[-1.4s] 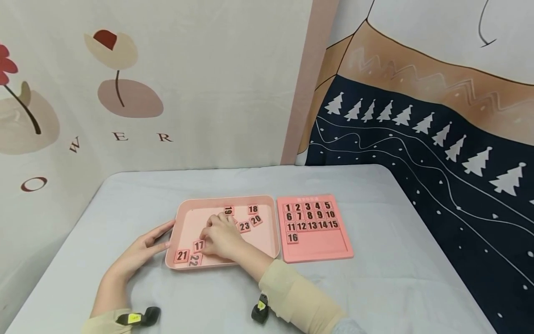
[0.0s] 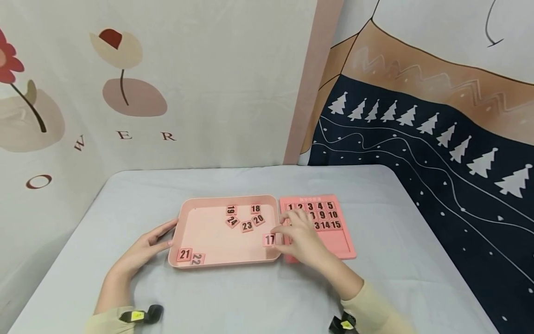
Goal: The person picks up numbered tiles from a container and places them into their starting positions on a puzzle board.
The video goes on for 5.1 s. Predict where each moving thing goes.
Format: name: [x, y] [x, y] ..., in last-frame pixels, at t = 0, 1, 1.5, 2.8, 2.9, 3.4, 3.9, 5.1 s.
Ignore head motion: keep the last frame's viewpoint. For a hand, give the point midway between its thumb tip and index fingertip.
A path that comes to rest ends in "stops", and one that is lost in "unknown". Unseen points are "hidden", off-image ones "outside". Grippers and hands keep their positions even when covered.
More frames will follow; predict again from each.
pink number tile 17: [270, 239] [307, 236] [306, 237] hidden hidden hidden hidden [306, 238]
pink number tile 18: [255, 209] [255, 209] [255, 209] [255, 209] [255, 209] [255, 208] [255, 211] [290, 222]
right hand: [264, 242] [302, 237] [299, 239] [250, 206] [250, 206] [249, 209] [250, 212] [286, 224]

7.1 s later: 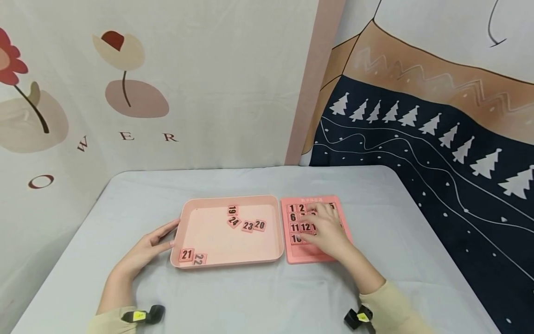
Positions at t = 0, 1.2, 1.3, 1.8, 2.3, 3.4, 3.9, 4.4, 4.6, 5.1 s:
pink number tile 19: [233, 211] [233, 211] [233, 211] [232, 210] [230, 211] [245, 222] [280, 230] [314, 236] [325, 236] [330, 237]
right hand: [291, 230] [225, 219] [225, 217] [225, 216] [226, 212] [240, 225] [276, 233] [310, 238] [320, 238] [325, 237]

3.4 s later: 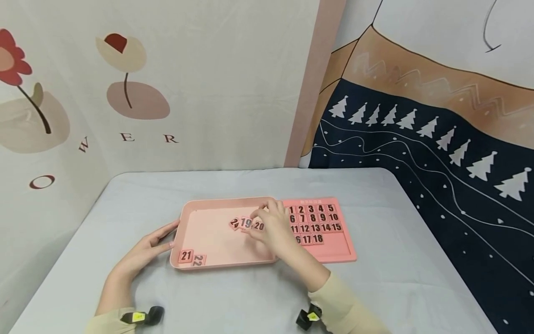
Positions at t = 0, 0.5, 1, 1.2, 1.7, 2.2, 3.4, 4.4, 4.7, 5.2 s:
pink number tile 19: [245, 223] [280, 231] [313, 237] [324, 238] stops
pink number tile 20: [259, 225] [259, 225] [259, 225] [259, 225] [259, 225] [259, 225] [258, 226] [286, 226] [312, 230] [338, 235]
right hand: [240, 226] [275, 234] [309, 239] [319, 239] [324, 239] [309, 234] [252, 228] [279, 228] [306, 232] [333, 237]

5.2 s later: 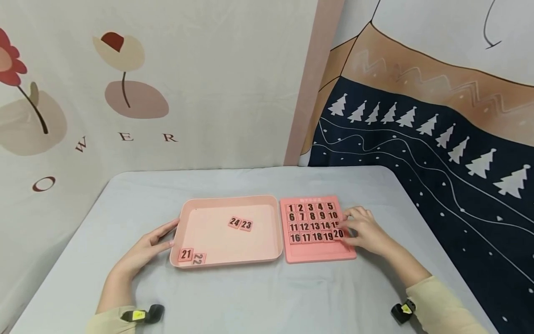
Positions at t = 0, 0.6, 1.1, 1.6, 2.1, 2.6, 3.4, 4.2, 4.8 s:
pink number tile 21: [185, 254] [185, 254] [185, 254] [185, 254] [185, 254] [185, 254] [215, 245] [285, 247] [297, 248]
right hand: [332, 236] [332, 236] [277, 230] [208, 242] [183, 253] [177, 256] [208, 249] [278, 249] [291, 250]

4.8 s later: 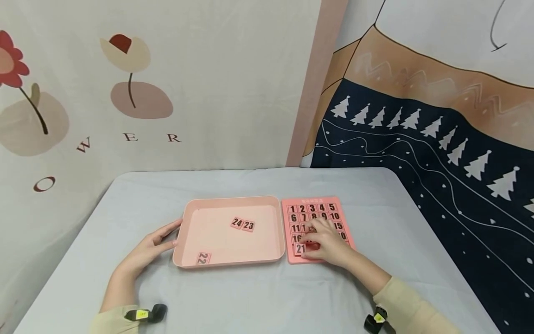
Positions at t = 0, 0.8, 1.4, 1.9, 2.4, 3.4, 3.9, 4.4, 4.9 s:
pink number tile 22: [204, 258] [204, 258] [204, 258] [204, 258] [205, 256] [257, 240] [293, 244] [311, 251] [312, 250]
right hand: [294, 250] [285, 249] [227, 247] [202, 254] [198, 257] [250, 242] [288, 244] [306, 251] [305, 249]

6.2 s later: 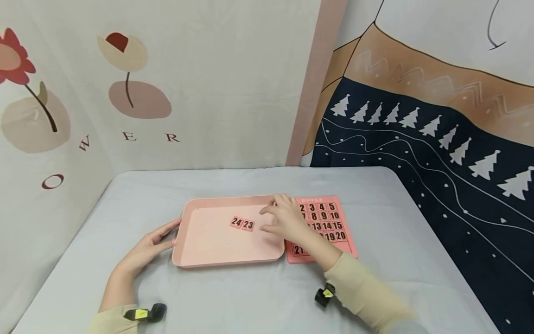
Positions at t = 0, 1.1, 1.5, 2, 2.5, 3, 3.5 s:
pink number tile 23: [248, 225] [257, 226] [285, 232] [317, 246] [322, 247] [322, 249] hidden
right hand: [253, 222] [252, 228] [281, 235] [312, 248] [318, 249] [315, 252] [277, 233]

